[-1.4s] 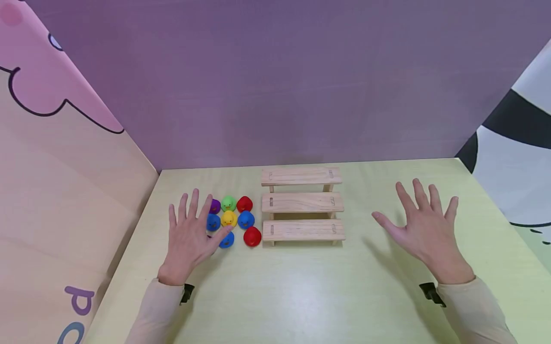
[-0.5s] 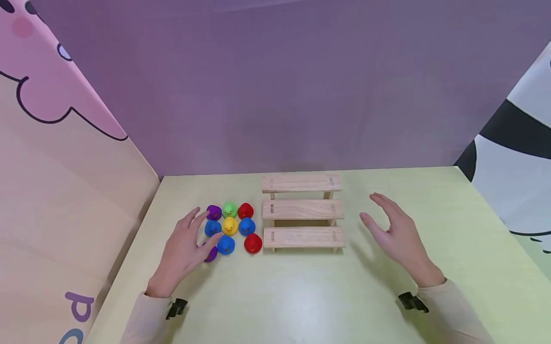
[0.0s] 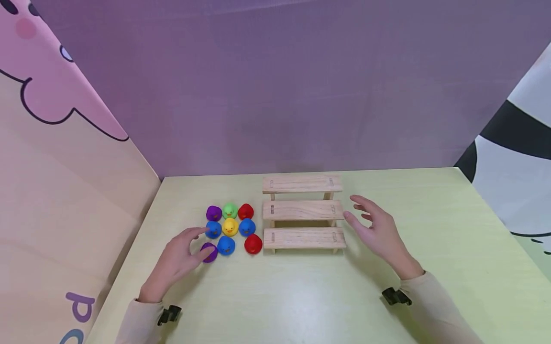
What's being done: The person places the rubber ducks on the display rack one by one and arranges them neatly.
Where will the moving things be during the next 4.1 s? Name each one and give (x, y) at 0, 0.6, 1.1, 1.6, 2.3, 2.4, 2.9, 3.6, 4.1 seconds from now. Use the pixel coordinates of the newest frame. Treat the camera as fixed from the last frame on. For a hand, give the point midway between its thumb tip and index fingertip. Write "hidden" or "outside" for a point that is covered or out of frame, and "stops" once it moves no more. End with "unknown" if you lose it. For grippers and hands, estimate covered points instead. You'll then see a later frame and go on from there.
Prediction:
purple rubber duck: (209, 252) (209, 252) (209, 252) (208, 252) (210, 241) (212, 239) (225, 232) (245, 226) (263, 221)
left hand: (224, 236) (226, 248) (226, 251) (226, 249) (227, 240) (229, 238) (241, 230) (260, 224) (278, 219)
right hand: (355, 204) (344, 204) stops

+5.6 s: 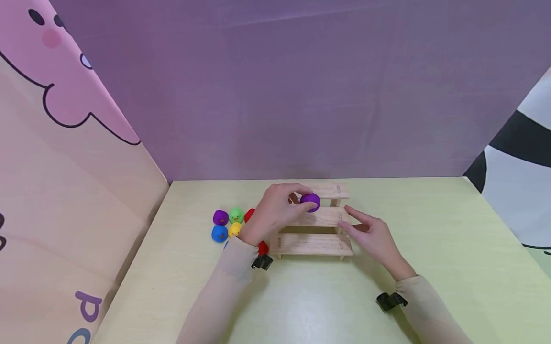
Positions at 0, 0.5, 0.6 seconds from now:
purple rubber duck: (310, 202) (318, 189) (320, 188)
left hand: (324, 200) (332, 187) (335, 185)

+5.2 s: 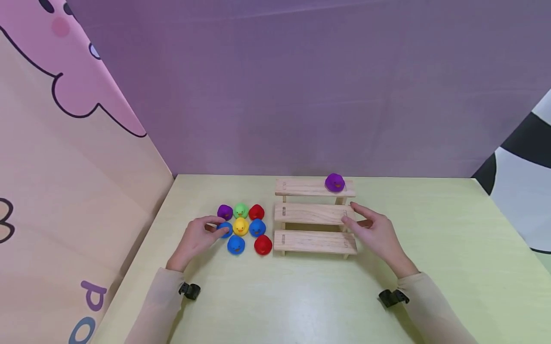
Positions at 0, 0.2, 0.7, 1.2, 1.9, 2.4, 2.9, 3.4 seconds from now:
blue rubber duck: (224, 230) (224, 230) (223, 229) (222, 227) (228, 219) (238, 212) (250, 207) (260, 200)
left hand: (239, 223) (239, 223) (237, 223) (236, 221) (241, 215) (251, 209) (261, 203) (271, 198)

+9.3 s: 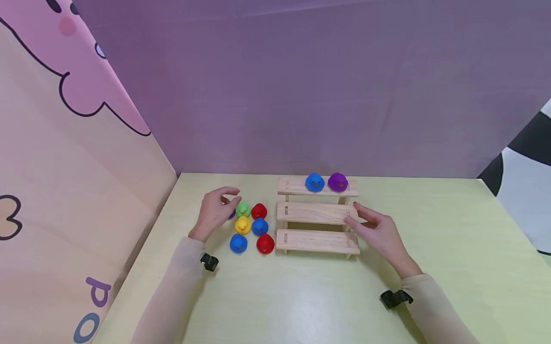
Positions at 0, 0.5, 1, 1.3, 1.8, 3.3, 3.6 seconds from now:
purple rubber duck: (230, 213) (230, 213) (227, 212) (226, 211) (226, 211) (250, 191) (258, 186)
left hand: (252, 194) (245, 202) (241, 206) (242, 207) (240, 206) (263, 187) (270, 183)

